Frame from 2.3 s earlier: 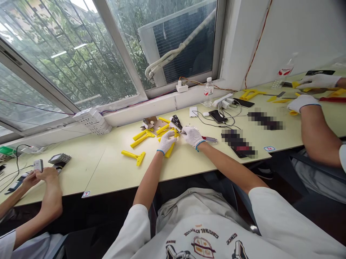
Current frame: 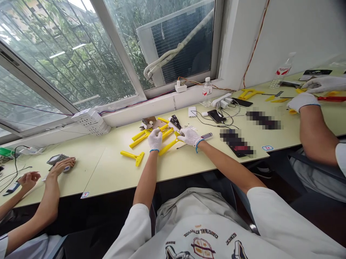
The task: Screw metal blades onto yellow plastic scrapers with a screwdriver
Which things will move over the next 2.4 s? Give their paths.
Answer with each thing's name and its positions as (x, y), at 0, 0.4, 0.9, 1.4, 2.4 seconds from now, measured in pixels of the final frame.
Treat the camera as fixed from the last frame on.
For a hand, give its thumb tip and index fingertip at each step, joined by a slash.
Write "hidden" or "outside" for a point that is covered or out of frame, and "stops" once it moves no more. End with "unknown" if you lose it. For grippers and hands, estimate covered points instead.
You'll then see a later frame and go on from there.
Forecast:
yellow plastic scraper: (170, 145) (167, 143) (167, 143) (173, 127) (171, 136)
left hand: (161, 132)/(162, 131) (154, 132)/(151, 128) unknown
right hand: (179, 136)/(182, 134) (178, 137)/(180, 137) (177, 137)/(180, 136) (180, 129)/(182, 129) (178, 131)/(179, 132)

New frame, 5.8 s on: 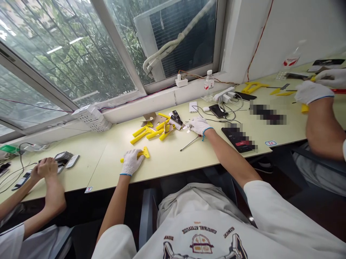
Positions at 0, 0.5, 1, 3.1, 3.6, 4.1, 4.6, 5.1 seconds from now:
yellow plastic scraper: (137, 155) (161, 143) (171, 142) hidden (170, 147) (168, 144) stops
yellow plastic clamp plate: hidden hidden hidden hidden (162, 124) (160, 122) (171, 128) (176, 134)
left hand: (143, 155)/(142, 152) (165, 142)/(166, 137) (178, 139)/(178, 137) (163, 135)/(164, 132) (165, 128)/(165, 130) (163, 126)/(159, 119) (170, 128)/(169, 124) (175, 135)/(176, 128)

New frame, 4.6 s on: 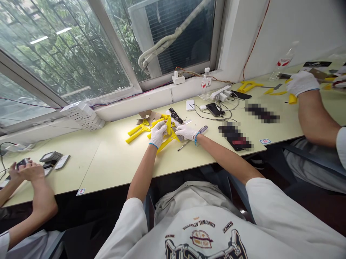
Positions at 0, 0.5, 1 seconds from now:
yellow plastic clamp plate: (169, 127) (173, 133) (175, 135)
left hand: (168, 126)/(167, 122) (172, 134)/(173, 126) (175, 134)/(173, 129)

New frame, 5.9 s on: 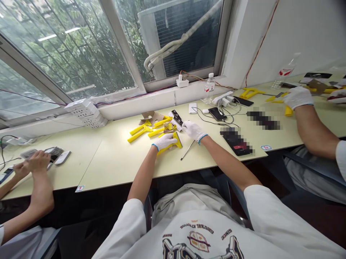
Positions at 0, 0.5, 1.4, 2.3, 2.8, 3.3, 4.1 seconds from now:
yellow plastic scraper: (170, 145) (170, 148) (170, 147) (172, 141) (170, 141) (160, 133) (167, 139)
yellow plastic clamp plate: (177, 140) hidden hidden (180, 138) (178, 138) (157, 125) (167, 129)
left hand: (183, 140)/(180, 141) (182, 143)/(181, 143) (179, 144)/(178, 144) (175, 142)/(177, 130) (176, 142)/(179, 134) (163, 125)/(164, 128) (172, 131)/(171, 134)
right hand: (182, 129)/(183, 128) (174, 137)/(176, 137) (175, 137)/(174, 135) (178, 130)/(179, 131) unknown

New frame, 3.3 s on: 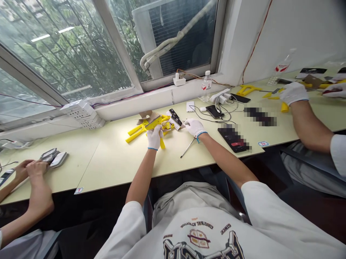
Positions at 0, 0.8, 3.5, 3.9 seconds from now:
yellow plastic scraper: (158, 132) (166, 138) stops
yellow plastic clamp plate: (154, 124) (165, 128) stops
left hand: (161, 124)/(162, 127) (170, 130)/(169, 132) (175, 128)/(174, 132) (174, 130)/(172, 133)
right hand: (182, 124)/(182, 123) (178, 135)/(179, 135) (177, 132)/(180, 128) (177, 132)/(178, 126)

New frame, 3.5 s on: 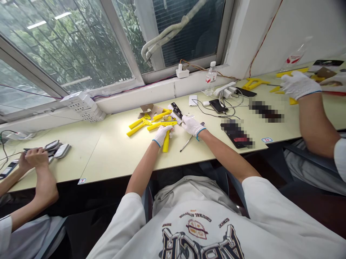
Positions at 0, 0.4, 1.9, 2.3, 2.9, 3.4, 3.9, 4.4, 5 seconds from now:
yellow plastic scraper: (167, 135) (167, 135) (168, 139) (168, 139) (168, 138) (168, 139) (174, 147) (176, 154) (178, 161)
yellow plastic clamp plate: (167, 124) (167, 125) hidden hidden hidden hidden (172, 135) (176, 142) (179, 150)
metal scraper blade: hidden hidden hidden hidden hidden hidden (171, 131) (175, 138) (179, 145)
left hand: (176, 123)/(175, 127) (175, 124)/(173, 128) (178, 132)/(175, 135) (177, 130)/(175, 133) (178, 124)/(176, 127) (177, 132)/(175, 134) (180, 140)/(181, 146) unknown
right hand: (178, 127)/(181, 122) (178, 126)/(180, 121) (176, 130)/(178, 127) (176, 130)/(179, 128) (178, 128)/(180, 129) (177, 128)/(179, 128) (181, 132)/(181, 134) (183, 147)/(184, 149) (186, 149)/(186, 150)

